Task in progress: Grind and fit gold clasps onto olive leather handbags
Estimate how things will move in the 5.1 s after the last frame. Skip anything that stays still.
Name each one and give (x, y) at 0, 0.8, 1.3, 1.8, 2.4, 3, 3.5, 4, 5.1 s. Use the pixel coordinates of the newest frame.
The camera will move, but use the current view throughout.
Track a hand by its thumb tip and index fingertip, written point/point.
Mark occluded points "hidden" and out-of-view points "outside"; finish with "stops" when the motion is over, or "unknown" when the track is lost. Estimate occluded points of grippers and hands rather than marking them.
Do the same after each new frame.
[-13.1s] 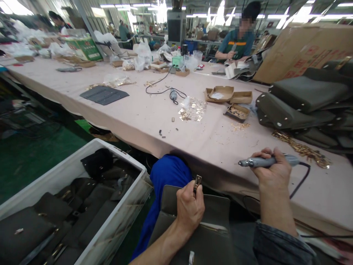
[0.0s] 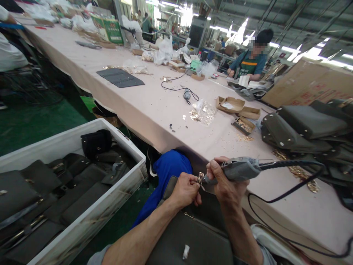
grey corded rotary tool: (232, 172) (223, 164) (214, 172) (271, 176) (265, 170) stops
olive leather handbag: (196, 234) (194, 235) (195, 242) (196, 249) (203, 243) (216, 236) (237, 245) outside outside
gold clasp: (201, 177) (199, 180) (201, 182) (203, 184) (206, 184) (216, 185) (288, 261) outside hidden
right hand: (212, 162)/(216, 160) (199, 163)/(205, 159) (191, 175)/(196, 172) (243, 175)/(246, 170) (261, 158)/(271, 166) (244, 199)/(237, 192) (242, 239)/(237, 234) outside outside

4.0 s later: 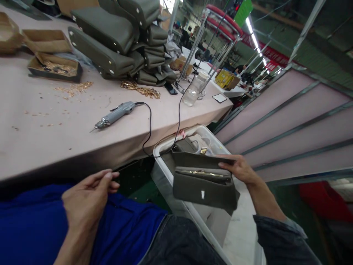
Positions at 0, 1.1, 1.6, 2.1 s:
olive leather handbag: (204, 181) (214, 186) stops
right hand: (217, 165)/(212, 158) (214, 198)/(216, 189) (197, 197)/(212, 187) (210, 190)/(214, 179)

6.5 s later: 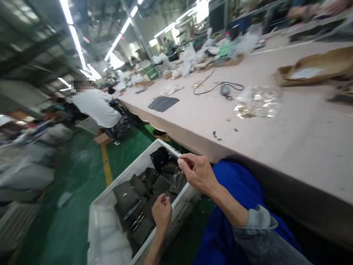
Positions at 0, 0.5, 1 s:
white plastic crate of handbags: (141, 202) (141, 202) (161, 193)
left hand: (165, 198)/(164, 195) (175, 204)/(172, 208) (179, 210)/(176, 210)
right hand: (181, 160)/(179, 163) (187, 151)/(187, 155) (192, 144)/(191, 148)

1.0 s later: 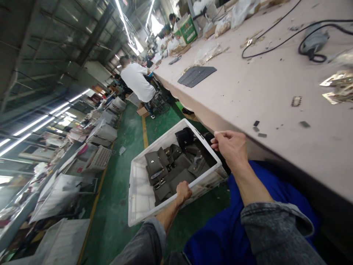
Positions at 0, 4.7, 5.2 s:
white plastic crate of handbags: (174, 173) (154, 196) (154, 196)

